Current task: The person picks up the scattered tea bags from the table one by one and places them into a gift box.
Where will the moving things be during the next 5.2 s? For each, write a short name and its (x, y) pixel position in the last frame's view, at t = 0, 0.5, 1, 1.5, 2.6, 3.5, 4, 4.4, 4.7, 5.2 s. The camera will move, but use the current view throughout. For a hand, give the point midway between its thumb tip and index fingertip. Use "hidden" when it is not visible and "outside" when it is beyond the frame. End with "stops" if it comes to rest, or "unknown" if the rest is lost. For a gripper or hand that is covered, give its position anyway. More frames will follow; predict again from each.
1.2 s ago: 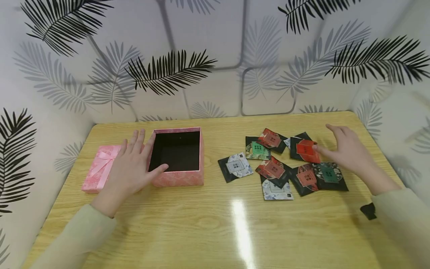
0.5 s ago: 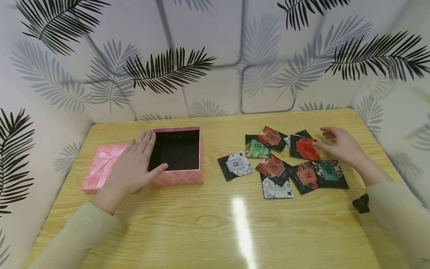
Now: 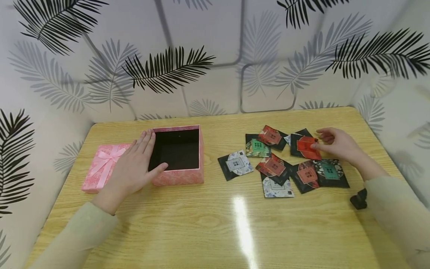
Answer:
bright red and black tea bag: (306, 146) (306, 147) (307, 144) (308, 141) (276, 128) (220, 133) (197, 137) (182, 143) (178, 150) (180, 155)
right hand: (307, 138) (305, 142) (308, 140) (310, 133) (281, 120) (230, 124) (209, 127) (194, 131) (186, 137) (186, 144)

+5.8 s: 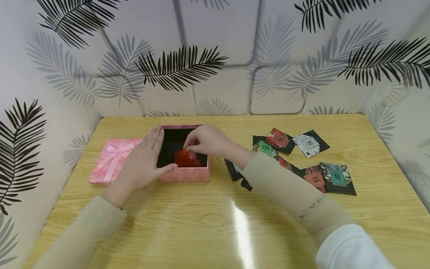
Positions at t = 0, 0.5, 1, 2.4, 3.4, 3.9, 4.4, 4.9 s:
right hand: (190, 149) (190, 147) (191, 146) (222, 128) (276, 119) (297, 120) (306, 124) (307, 129)

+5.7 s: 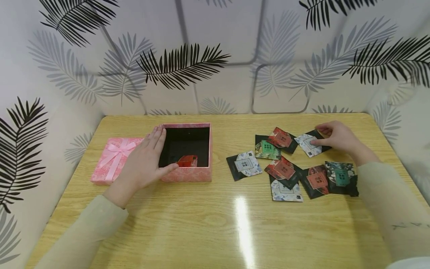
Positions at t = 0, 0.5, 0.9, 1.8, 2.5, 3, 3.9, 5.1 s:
white-blue and black tea bag: (313, 143) (314, 143) (315, 144) (310, 134) (293, 129) (268, 128) (225, 128) (188, 151)
right hand: (306, 135) (308, 135) (312, 133) (307, 117) (289, 111) (265, 110) (226, 107) (191, 132)

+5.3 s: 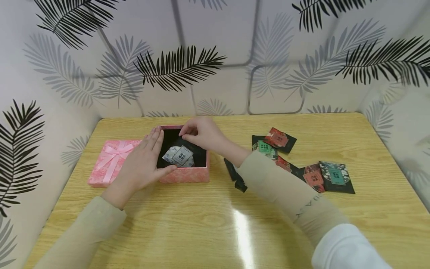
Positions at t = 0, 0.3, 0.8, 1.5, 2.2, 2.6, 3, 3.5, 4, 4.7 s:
right hand: (186, 136) (184, 143) (185, 144) (187, 142) (201, 128) (218, 120) (231, 116) (249, 115) (262, 118) (275, 125)

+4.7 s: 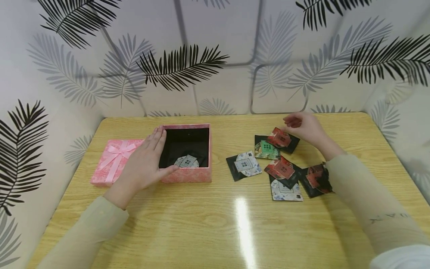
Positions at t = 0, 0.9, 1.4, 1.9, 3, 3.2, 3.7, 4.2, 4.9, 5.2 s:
dark red patterned tea bag: (283, 140) (283, 140) (282, 139) (282, 136) (257, 117) (249, 115) (228, 110) (203, 120) (185, 145) (186, 154)
right hand: (278, 125) (278, 136) (278, 136) (278, 130) (258, 111) (249, 108) (229, 103) (207, 112) (191, 134) (191, 144)

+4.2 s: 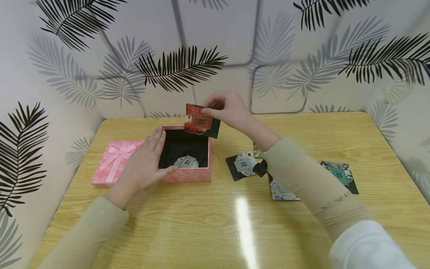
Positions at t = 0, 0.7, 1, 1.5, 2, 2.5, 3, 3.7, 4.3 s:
dark red patterned tea bag: (202, 121) (185, 145) (185, 154) (184, 159) (184, 160) (193, 161) stops
right hand: (206, 113) (191, 135) (190, 145) (188, 151) (189, 153) (191, 146) (208, 130) (236, 125) (255, 127)

